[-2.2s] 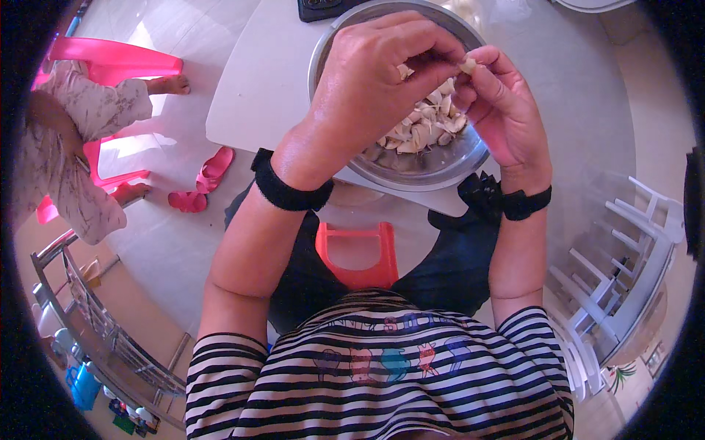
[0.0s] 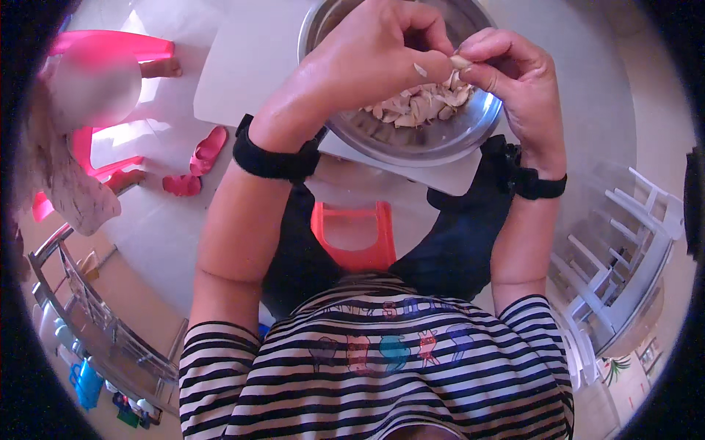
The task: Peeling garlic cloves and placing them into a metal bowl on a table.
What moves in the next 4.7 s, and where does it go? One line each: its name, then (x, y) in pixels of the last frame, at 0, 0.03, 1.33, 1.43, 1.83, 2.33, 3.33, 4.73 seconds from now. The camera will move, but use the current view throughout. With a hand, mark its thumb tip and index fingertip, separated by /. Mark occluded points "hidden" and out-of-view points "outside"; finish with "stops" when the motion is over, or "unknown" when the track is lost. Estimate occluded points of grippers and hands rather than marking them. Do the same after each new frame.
garlic clove: (459, 62) (459, 62) (473, 42) (470, 37) (459, 28) (461, 40) (469, 34) (449, 27)
left hand: (446, 69)/(436, 62) (445, 69)/(436, 62) (459, 44)/(450, 41) (462, 39)/(452, 37) (456, 25)/(445, 34) (454, 33)/(445, 43) (444, 26)/(437, 32) (451, 33)/(449, 22)
right hand: (463, 72)/(466, 58) (462, 73)/(465, 59) (483, 51)/(477, 30) (483, 46)/(476, 24) (466, 43)/(473, 20) (458, 48)/(460, 29) (472, 42)/(477, 24) (467, 19)/(466, 7)

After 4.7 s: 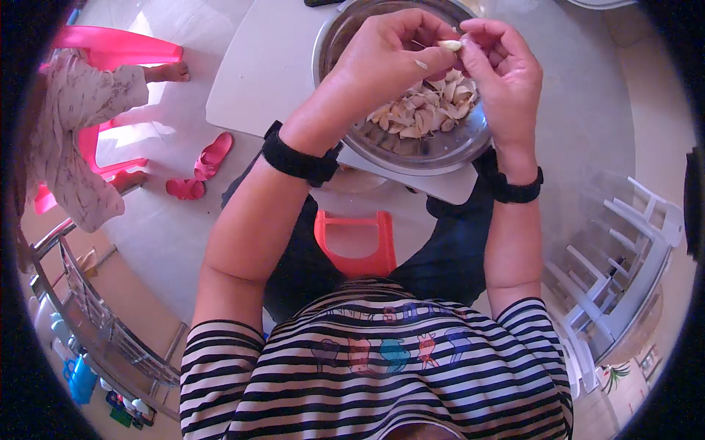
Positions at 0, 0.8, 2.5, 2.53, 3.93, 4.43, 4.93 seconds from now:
garlic clove: (449, 45) (505, 41) hidden hidden hidden hidden hidden
left hand: (451, 50)/(449, 40) (467, 48)/(471, 55) (434, 55)/(436, 38) (437, 58)/(440, 41) (433, 49)/(431, 35) (430, 60)/(427, 51) (431, 59)/(436, 39)
right hand: (466, 38)/(465, 26) (495, 41)/(495, 25) (449, 60)/(448, 55) (448, 63)/(446, 58) (444, 56)/(457, 39) (445, 67)/(451, 48) (447, 62)/(447, 47)

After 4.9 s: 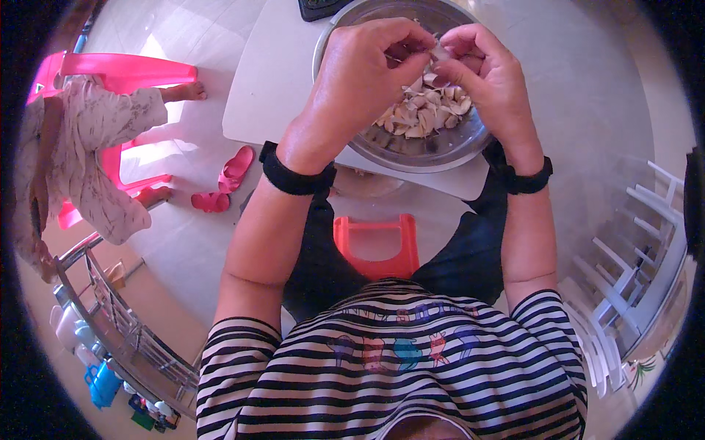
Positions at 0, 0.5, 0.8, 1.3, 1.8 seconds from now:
left hand: (424, 59)/(427, 38) (415, 57)/(415, 42) (413, 56)/(413, 41) (416, 65)/(411, 53) (408, 76)/(413, 58)
right hand: (441, 60)/(440, 44) (431, 60)/(430, 41) (427, 57)/(432, 45) (431, 65)/(434, 60) (441, 55)/(441, 44)

